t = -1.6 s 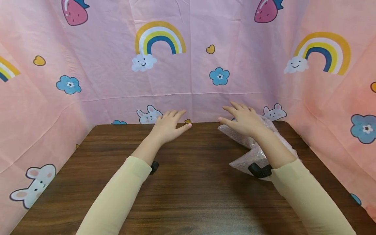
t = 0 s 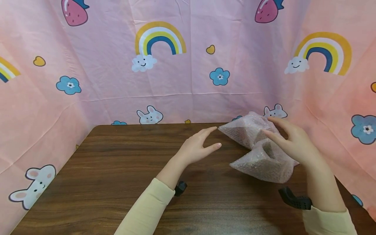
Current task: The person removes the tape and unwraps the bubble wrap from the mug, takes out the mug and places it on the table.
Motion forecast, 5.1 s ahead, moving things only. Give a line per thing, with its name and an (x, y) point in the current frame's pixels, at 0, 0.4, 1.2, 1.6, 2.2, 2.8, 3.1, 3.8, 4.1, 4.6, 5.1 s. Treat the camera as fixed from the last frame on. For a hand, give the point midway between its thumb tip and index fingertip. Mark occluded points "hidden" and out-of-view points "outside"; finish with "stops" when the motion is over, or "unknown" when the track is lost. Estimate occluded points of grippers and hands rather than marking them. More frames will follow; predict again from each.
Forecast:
cream ceramic mug: (271, 160) (271, 160) (271, 160) (271, 160) (271, 160) (271, 160) (271, 159) (270, 160) (270, 160) (269, 160) (265, 156)
right hand: (259, 125) (267, 128) (278, 134) (280, 138) (280, 146) (280, 151) (280, 152) (278, 152) (277, 152) (275, 151) (271, 148)

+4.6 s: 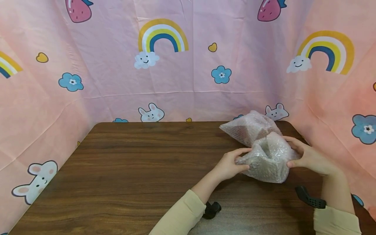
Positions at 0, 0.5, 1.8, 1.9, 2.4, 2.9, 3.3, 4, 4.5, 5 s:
clear bubble wrap sheet: (269, 160) (264, 156) (239, 150) (237, 150) (224, 149) (213, 148) (205, 147) stops
cream ceramic mug: (270, 158) (266, 154) (240, 148) (238, 148) (225, 148) (214, 147) (207, 147) stops
left hand: (245, 157) (241, 153) (216, 146) (213, 146) (202, 146) (191, 145) (185, 144) stops
right hand: (276, 150) (272, 147) (248, 141) (245, 141) (232, 141) (220, 141) (213, 139) (211, 140) (212, 139) (209, 136)

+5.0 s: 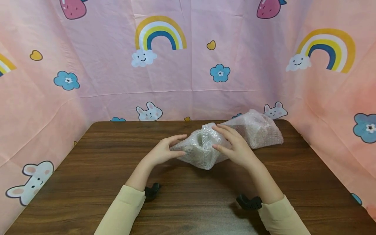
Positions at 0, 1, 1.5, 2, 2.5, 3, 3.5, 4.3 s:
left hand: (181, 144) (187, 142) stops
right hand: (207, 137) (197, 148) (198, 150) (198, 151) (204, 146) (209, 139) (213, 136) (219, 133)

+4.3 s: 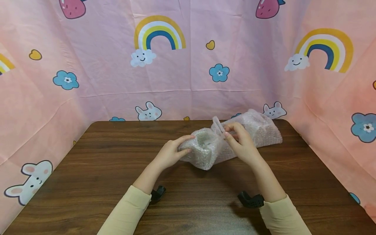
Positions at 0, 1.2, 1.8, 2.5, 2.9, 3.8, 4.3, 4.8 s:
left hand: (188, 143) (187, 143) (187, 143) (187, 141) (187, 141) (188, 139) (189, 137) (189, 134)
right hand: (219, 133) (233, 127) (218, 133) (208, 142) (210, 142) (209, 145) stops

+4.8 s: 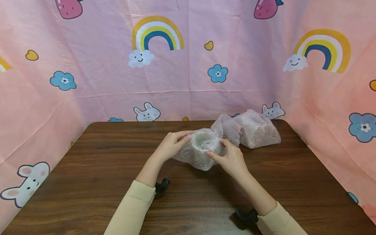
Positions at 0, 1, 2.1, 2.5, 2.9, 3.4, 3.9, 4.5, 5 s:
clear bubble wrap sheet: (205, 147) (204, 146) (201, 140) (200, 139) stops
left hand: (187, 134) (182, 131) (163, 129) (161, 132) (161, 136) (157, 134) (166, 137) (171, 137) (171, 137)

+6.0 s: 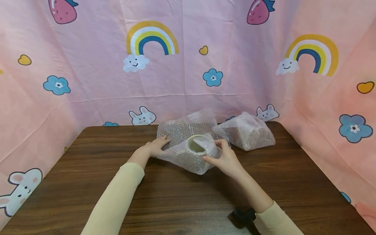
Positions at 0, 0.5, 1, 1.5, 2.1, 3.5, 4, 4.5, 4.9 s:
clear bubble wrap sheet: (193, 141) (193, 142) (193, 142) (195, 143) (196, 144) (197, 146) (199, 147) (199, 151) (201, 163)
left hand: (166, 145) (166, 144) (167, 142) (175, 142) (176, 148) (165, 150) (155, 162) (154, 171) (153, 173)
right hand: (203, 149) (209, 141) (213, 139) (220, 142) (224, 145) (236, 160) (240, 167) (244, 162) (233, 166)

